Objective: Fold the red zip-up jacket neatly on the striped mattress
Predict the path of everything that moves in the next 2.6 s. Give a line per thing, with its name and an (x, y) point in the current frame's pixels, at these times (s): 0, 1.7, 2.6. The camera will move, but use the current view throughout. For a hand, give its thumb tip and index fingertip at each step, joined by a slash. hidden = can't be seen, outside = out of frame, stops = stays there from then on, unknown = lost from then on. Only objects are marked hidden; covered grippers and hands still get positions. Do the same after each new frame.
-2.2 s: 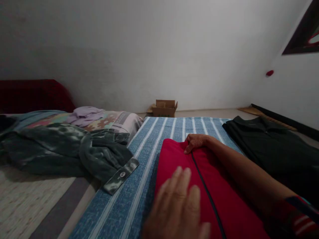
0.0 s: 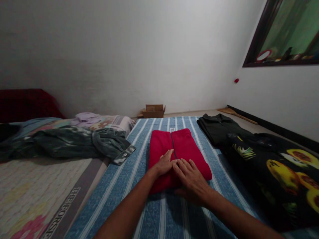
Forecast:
red zip-up jacket: (177, 156) (151, 169) (170, 184)
left hand: (175, 161)/(174, 150) (163, 150)/(153, 145) (138, 187)/(135, 185)
right hand: (175, 188)/(172, 167) (169, 189)/(174, 170) (199, 161)/(193, 165)

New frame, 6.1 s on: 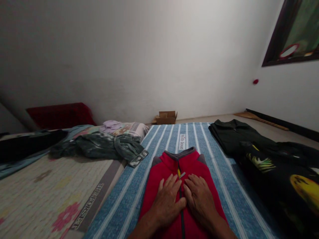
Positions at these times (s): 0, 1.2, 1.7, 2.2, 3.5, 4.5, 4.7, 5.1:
red zip-up jacket: (181, 196) (185, 197) (188, 194) (188, 193) (185, 196) (184, 198) stops
left hand: (184, 202)/(183, 182) (169, 148)/(167, 148) unknown
right hand: (188, 187)/(183, 185) (186, 187)/(185, 190) (188, 150)/(190, 152) (197, 150)/(194, 150) (200, 150)/(197, 147) (202, 154)/(202, 147) stops

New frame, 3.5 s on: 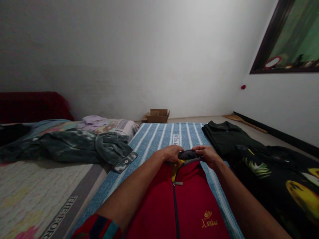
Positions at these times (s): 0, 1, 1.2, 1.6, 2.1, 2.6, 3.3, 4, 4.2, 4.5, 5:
red zip-up jacket: (177, 202) (176, 204) (176, 204) (176, 206) (177, 207) (177, 208) (177, 208) (177, 210) stops
left hand: (178, 164)/(184, 156) (183, 159)/(181, 160) (184, 156)/(184, 153) (195, 171)/(189, 169) (189, 172)/(189, 167) (189, 174)/(189, 167) (189, 177)/(189, 173) (187, 176)/(184, 177) (185, 177)/(185, 178) (185, 175)/(186, 178) (168, 150)/(168, 153)
right hand: (196, 154)/(193, 150) (198, 158)/(197, 150) (198, 158)/(198, 151) (198, 161)/(198, 152) (193, 151)/(191, 148) (191, 153)/(189, 152) (195, 162)/(185, 162) (196, 167)/(189, 169) (196, 167)/(189, 169) (194, 173)/(189, 175) (192, 173)/(185, 172)

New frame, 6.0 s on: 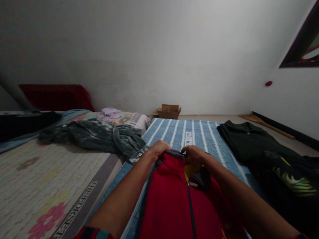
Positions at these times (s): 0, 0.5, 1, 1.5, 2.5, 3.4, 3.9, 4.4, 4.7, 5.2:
red zip-up jacket: (188, 202) (190, 203) (190, 204) (190, 205) stops
left hand: (171, 151)/(171, 151) (167, 153)/(169, 150) (166, 154)/(171, 152) (163, 152)/(172, 151) (162, 158)/(165, 158) (169, 157)/(170, 154) (167, 163)/(173, 160) (175, 155)/(171, 153) (172, 160)/(173, 155) (171, 156)/(171, 156)
right hand: (185, 162)/(182, 155) (189, 160)/(186, 158) (190, 157)/(186, 157) (188, 158)/(187, 157) (189, 159)/(181, 154) (180, 171)/(172, 168) (178, 176)/(172, 176) (177, 181)/(172, 179) (172, 181)/(174, 182) (174, 183)/(171, 183)

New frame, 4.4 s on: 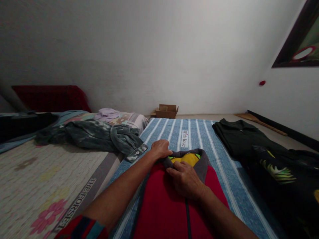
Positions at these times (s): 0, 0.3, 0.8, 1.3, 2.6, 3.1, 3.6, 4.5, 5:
left hand: (171, 152)/(167, 151) (168, 157)/(169, 153) (167, 153)/(168, 154) (169, 152)/(169, 150) (164, 153)/(165, 148) (165, 156)/(166, 153) (167, 156)/(168, 155) (167, 158)/(166, 157) (164, 155)/(167, 156)
right hand: (173, 176)/(168, 174) (167, 176)/(170, 177) (169, 178)/(167, 178) (175, 153)/(170, 152) (173, 155)/(169, 155) (172, 155)/(166, 155) (173, 155)/(167, 157) (173, 158)/(169, 158) (176, 157)/(177, 157)

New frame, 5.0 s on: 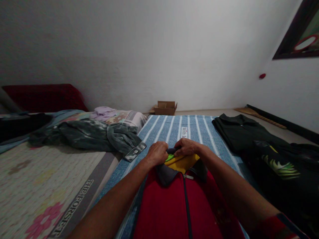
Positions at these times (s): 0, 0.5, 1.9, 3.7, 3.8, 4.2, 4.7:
left hand: (163, 153)/(166, 154) (169, 154)/(168, 155) (171, 153)/(171, 152) (169, 152)/(169, 154) (170, 152)/(170, 154) (163, 148)/(162, 151) (156, 158)/(158, 158)
right hand: (176, 155)/(176, 155) (177, 154)/(176, 154) (184, 154)/(186, 151) (200, 151)/(194, 152) (199, 151)/(193, 151) (199, 152)/(195, 151) (200, 153)/(199, 153)

